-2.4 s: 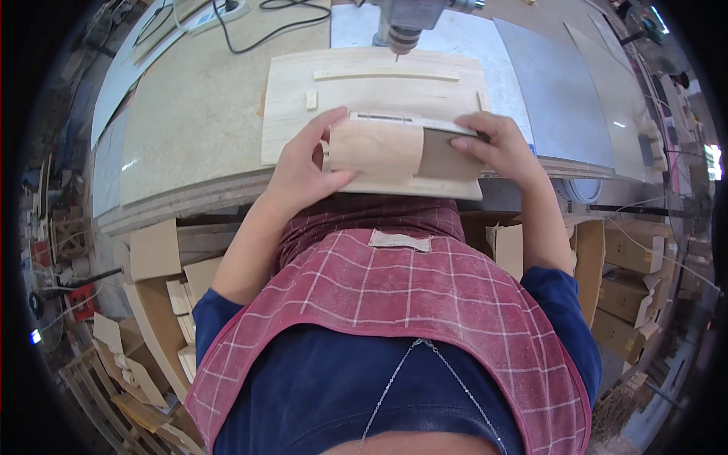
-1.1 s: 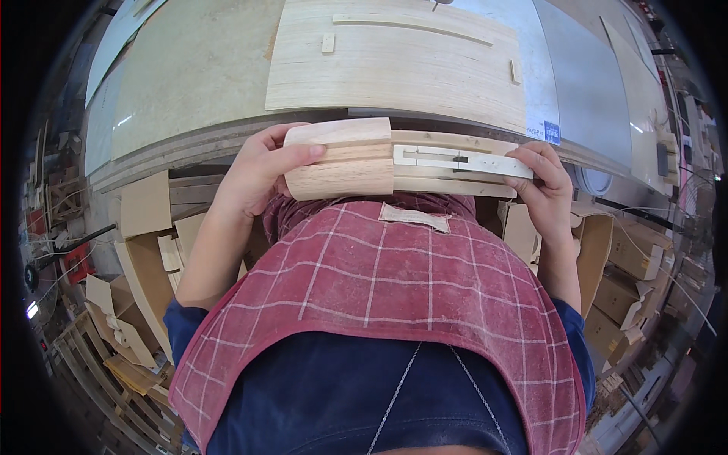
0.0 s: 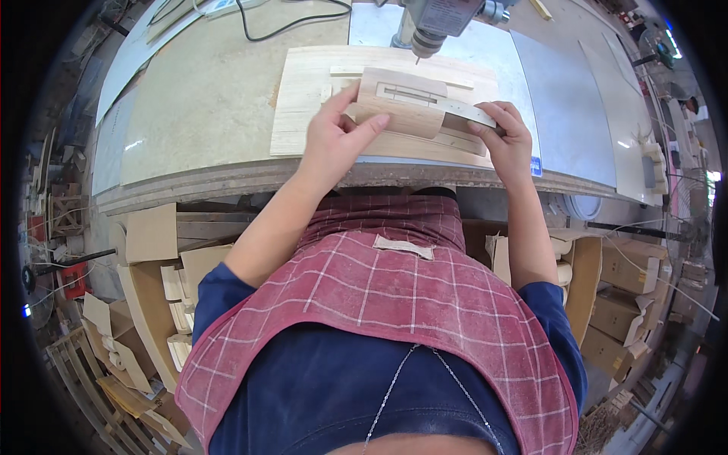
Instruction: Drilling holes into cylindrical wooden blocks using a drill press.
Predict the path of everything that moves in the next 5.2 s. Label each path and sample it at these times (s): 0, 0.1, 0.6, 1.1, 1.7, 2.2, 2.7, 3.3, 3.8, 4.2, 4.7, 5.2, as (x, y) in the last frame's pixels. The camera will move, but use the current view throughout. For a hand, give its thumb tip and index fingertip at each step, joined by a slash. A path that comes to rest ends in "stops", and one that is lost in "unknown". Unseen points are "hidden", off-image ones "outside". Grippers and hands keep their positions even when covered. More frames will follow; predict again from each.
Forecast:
grooved cylindrical wooden block: (402, 104) (401, 99) (394, 84) (390, 85) (392, 83) (392, 84) (390, 83) (390, 83) (390, 84) stops
wooden jig with slotted guide strip: (464, 125) (460, 117) (453, 91) stops
drill press feed lever: (500, 11) (500, 11) (500, 11) (500, 11) (500, 11) (500, 11) (504, 15) (515, 33) (505, 51) (507, 48) (539, 11) outside
left hand: (384, 121)/(365, 87) (391, 124)/(365, 81) (394, 111)/(352, 69) (392, 108)/(349, 69) (391, 108)/(348, 70) (390, 106)/(349, 68) (389, 106)/(348, 68) (389, 106)/(348, 66) (389, 107)/(348, 68) (389, 107)/(348, 68) (394, 113)/(348, 72) (401, 114)/(347, 74)
right hand: (470, 126)/(475, 109) (468, 115)/(473, 100) (454, 93)/(459, 73) (455, 87)/(467, 58) (468, 73)/(471, 57) (550, 6)/outside outside (527, 45)/(527, 61) (502, 75)/(498, 78) (509, 73)/(505, 80) outside outside

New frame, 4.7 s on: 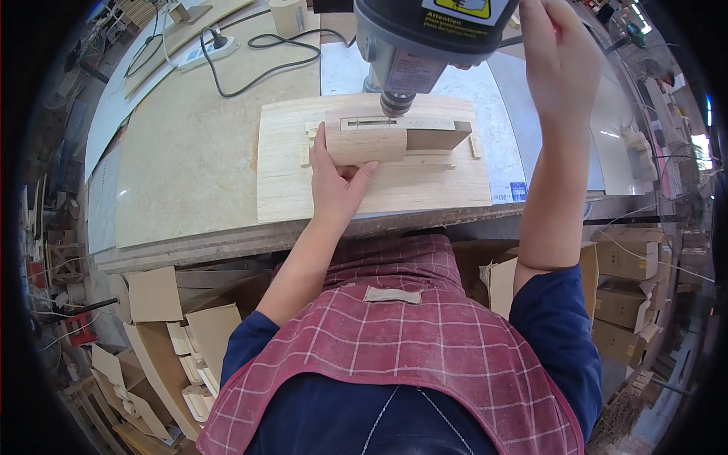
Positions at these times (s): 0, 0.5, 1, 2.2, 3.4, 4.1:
grooved cylindrical wooden block: (366, 138) (366, 140) (364, 139) (368, 136) (361, 139) (396, 134)
wooden jig with slotted guide strip: (433, 139) (433, 139) (433, 139) (433, 139) (433, 139) (457, 138)
drill press feed lever: (508, 42) outside (504, 62) (474, 93) (504, 37) (523, 11)
left hand: (372, 165)/(321, 127) (379, 166)/(321, 130) (378, 164)/(319, 129) (378, 162)/(321, 124) (377, 165)/(319, 129) (398, 160)/(347, 121)
right hand: (531, 2)/(531, 20) outside (528, 45)/(526, 54) (470, 129)/(460, 130) outside outside

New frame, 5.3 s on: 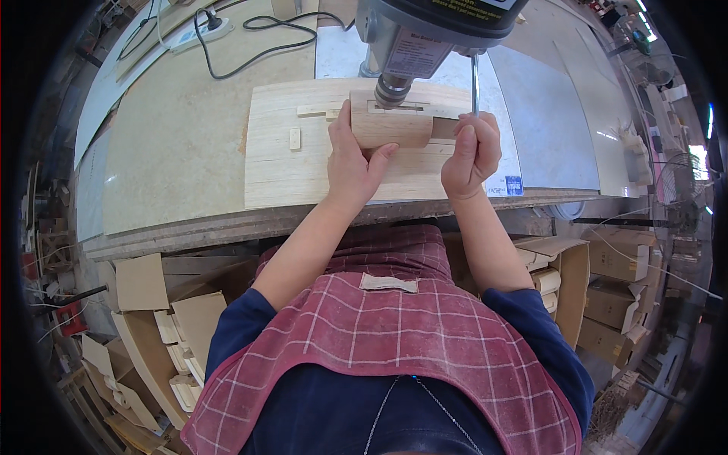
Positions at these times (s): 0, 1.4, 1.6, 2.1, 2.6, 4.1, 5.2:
grooved cylindrical wooden block: (392, 121) (389, 119) (383, 129) (339, 202) (311, 213) (348, 232) (336, 234)
wooden jig with slotted guide strip: (446, 127) (446, 127) (445, 140) (433, 201) (551, 160) (545, 169) (545, 169)
drill press feed lever: (475, 84) (500, 32) stops
left hand: (395, 145)/(345, 102) (377, 145)/(343, 97) (368, 158)/(335, 103) (334, 238)/(292, 163) (312, 251)/(260, 189) (303, 230)/(331, 223) (324, 245)/(309, 208)
right hand: (470, 127)/(464, 120) (475, 77)/(475, 62) (442, 141)/(445, 121) (471, 207)/(475, 184) (575, 180)/(583, 172) (365, 288)/(356, 196) (357, 260)/(363, 218)

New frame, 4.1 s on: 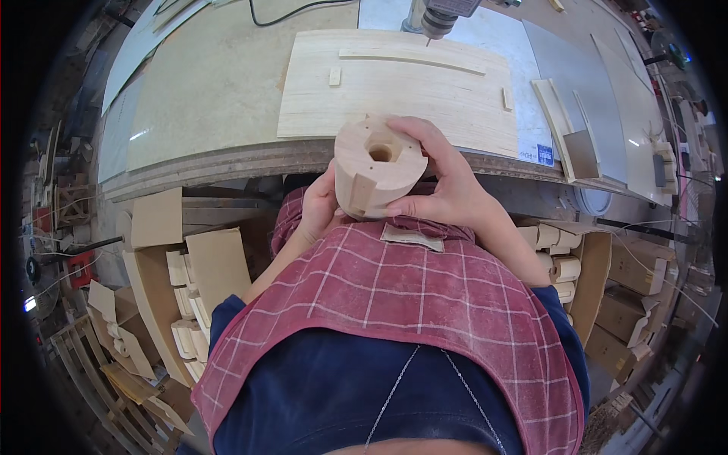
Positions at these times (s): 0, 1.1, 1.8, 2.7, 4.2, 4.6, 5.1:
grooved cylindrical wooden block: (378, 165) (366, 166) (153, 271) hidden hidden hidden hidden
grooved cylindrical wooden block: hidden hidden hidden hidden (531, 316) (528, 316) (566, 272)
left hand: (331, 164)/(360, 161) (352, 172)/(341, 141) (165, 273)/(142, 276) (180, 285)/(167, 285) unknown
right hand: (389, 216)/(390, 123) (383, 195)/(394, 153) (344, 198)/(328, 154) (449, 167)/(451, 148) (543, 316)/(547, 334) (544, 310)/(545, 334) (567, 269)/(572, 283)

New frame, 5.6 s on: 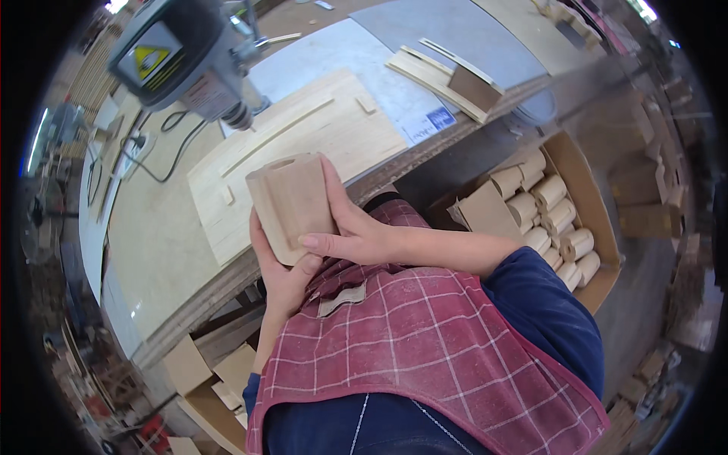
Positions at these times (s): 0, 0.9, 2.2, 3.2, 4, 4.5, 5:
grooved cylindrical wooden block: (292, 208) (225, 244) (255, 193) (276, 168) (261, 150) stops
wooden jig with slotted guide strip: (458, 83) (485, 70) (319, 148) (333, 137) (315, 117) (306, 120) (306, 120)
drill press feed lever: (249, 23) (249, 23) (249, 23) (249, 23) (249, 23) (249, 23) (258, 41)
left hand: (319, 253)/(262, 205) (200, 275)/(196, 241) (226, 212)/(214, 191) (281, 204)/(235, 182) (274, 170)/(225, 154) stops
right hand: (306, 243)/(323, 155) (530, 79)/(530, 62) (338, 127)/(333, 113) (356, 128)/(351, 100) (336, 113)/(332, 86) (336, 60)/(331, 28) outside

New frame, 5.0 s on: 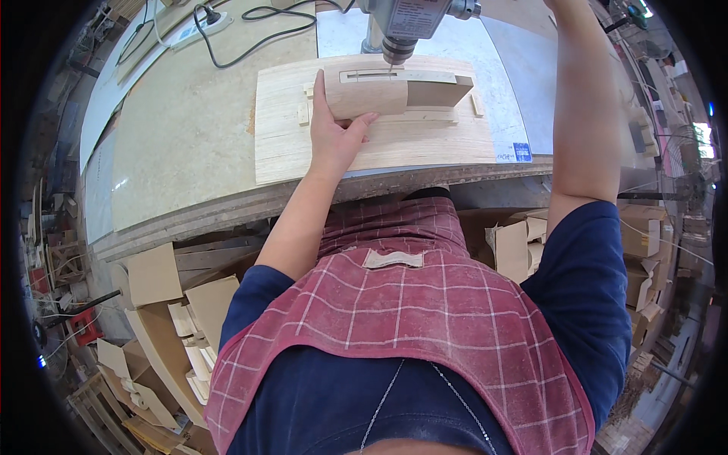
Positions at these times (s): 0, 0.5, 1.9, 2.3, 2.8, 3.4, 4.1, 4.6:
grooved cylindrical wooden block: (366, 91) (367, 91) (363, 93) (394, 88) stops
wooden jig with slotted guide strip: (435, 93) (435, 93) (435, 93) (461, 93) stops
drill press feed lever: (473, 8) (496, 14) (491, 15) outside (489, 28) (471, 44) (473, 6) (466, 6)
left hand: (374, 117)/(320, 76) (374, 117)/(322, 74) (376, 117)/(324, 75) (397, 112)/(348, 70) (397, 113)/(348, 71) (398, 112)/(348, 71) (392, 115)/(347, 71) (378, 119)/(345, 67)
right hand: outside (523, 11)/(523, 11) (527, 9)/(515, 17) outside (502, 45)/(501, 55) (459, 81)/(459, 76) outside (465, 47)/(468, 34)

